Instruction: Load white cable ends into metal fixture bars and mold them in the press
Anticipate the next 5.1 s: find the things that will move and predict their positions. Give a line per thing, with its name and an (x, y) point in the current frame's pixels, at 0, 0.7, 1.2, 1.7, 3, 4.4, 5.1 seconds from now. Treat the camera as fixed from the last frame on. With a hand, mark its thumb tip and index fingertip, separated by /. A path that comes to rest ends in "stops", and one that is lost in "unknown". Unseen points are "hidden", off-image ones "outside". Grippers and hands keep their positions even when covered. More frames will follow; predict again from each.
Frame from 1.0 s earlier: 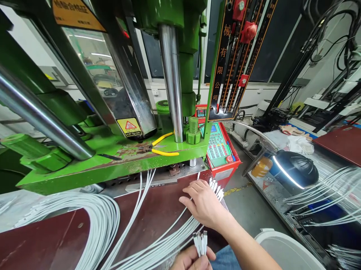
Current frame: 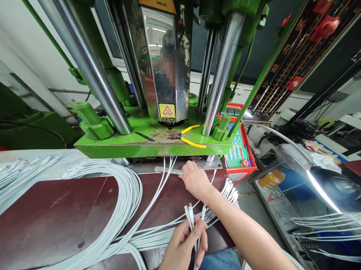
flat metal fixture bar: (178, 172) (234, 203) (233, 203) (235, 202) (225, 202) (223, 204) (225, 198)
bunch of four white cables: (195, 224) (213, 233) (215, 227) (213, 224) (212, 232) stops
left hand: (203, 219)/(205, 231) (229, 234)/(219, 248) (233, 235)/(221, 248) (221, 219)/(219, 230) (222, 229)/(216, 244) (217, 224)/(211, 235) (208, 211)/(208, 223)
right hand: (181, 176)/(186, 172) (227, 202)/(216, 192) (230, 206)/(216, 196) (233, 205)/(220, 194) (228, 207)/(215, 196) (228, 207)/(214, 198) (228, 207)/(217, 195)

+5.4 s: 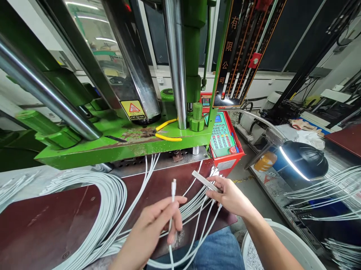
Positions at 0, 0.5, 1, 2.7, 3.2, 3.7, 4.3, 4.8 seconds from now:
flat metal fixture bar: (208, 184) (199, 188) (199, 188) (165, 181) stops
flat metal fixture bar: hidden hidden hidden hidden hidden (146, 151) (164, 206) (170, 211)
bunch of four white cables: (192, 221) (201, 223) (200, 219) (172, 194) stops
bunch of four white cables: (147, 178) (147, 178) (147, 178) (146, 174) (148, 171) (157, 182) (171, 238) (178, 244)
white plastic molding runner: hidden hidden hidden hidden hidden (147, 151) (173, 206) (180, 210)
left hand: (178, 203)/(183, 203) (193, 208)/(189, 233) (190, 202)/(186, 228) (148, 152)/(155, 153) (148, 154)/(156, 154) (152, 180)/(164, 182) (151, 193)/(162, 199) (159, 195)/(167, 206)
right hand: (205, 193)/(204, 184) (199, 200)/(192, 184) (197, 199)/(191, 183) (161, 148)/(161, 147) unknown

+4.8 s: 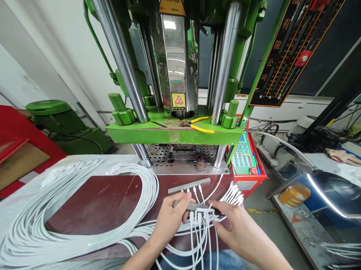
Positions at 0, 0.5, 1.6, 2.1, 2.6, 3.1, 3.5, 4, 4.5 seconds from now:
flat metal fixture bar: (189, 185) (189, 185) (189, 185) (189, 185) (189, 185) (189, 185) (189, 185) (190, 183) (207, 162)
flat metal fixture bar: (197, 208) (198, 214) (220, 198) (206, 181) (185, 167) (176, 170) (167, 173) (182, 173) (182, 173)
bunch of four white cables: (196, 196) (196, 196) (196, 196) (196, 196) (196, 196) (196, 196) (196, 196) (198, 202) (209, 189)
bunch of four white cables: (202, 238) (204, 246) (222, 242) (168, 225) (105, 206) (113, 170) hidden hidden hidden
white plastic molding runner: (205, 210) (214, 219) hidden hidden hidden hidden hidden hidden hidden
left hand: (192, 191)/(194, 204) (199, 199)/(199, 213) (222, 222)/(226, 234) unknown
right hand: (217, 221)/(208, 204) (209, 221)/(201, 208) (218, 203)/(226, 213) (200, 182)/(215, 193) (180, 167)/(191, 170) (164, 178)/(174, 171) (174, 170)/(182, 170) (195, 182)/(194, 181) (211, 163)/(207, 161)

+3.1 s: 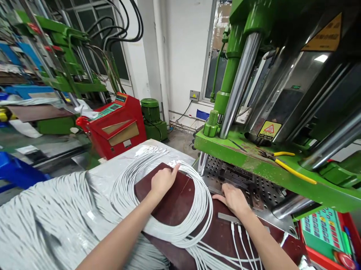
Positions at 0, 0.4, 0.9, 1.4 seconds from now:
flat metal fixture bar: (237, 221) (237, 221) (240, 220) (276, 209)
flat metal fixture bar: (231, 196) (222, 194) (238, 204) (238, 204)
bunch of four white cables: (244, 246) (244, 246) (254, 259) (284, 257)
left hand: (179, 166)/(170, 181) (237, 243)/(220, 258) (252, 266)/outside outside
right hand: (214, 197)/(224, 193) (232, 197)/(236, 199) (251, 225)/(248, 222) (289, 218)/(279, 209)

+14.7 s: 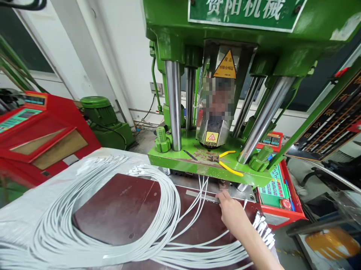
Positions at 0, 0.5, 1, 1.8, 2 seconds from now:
flat metal fixture bar: (203, 197) (224, 201) stops
right hand: (226, 205)/(218, 199) outside/(227, 259) outside outside outside

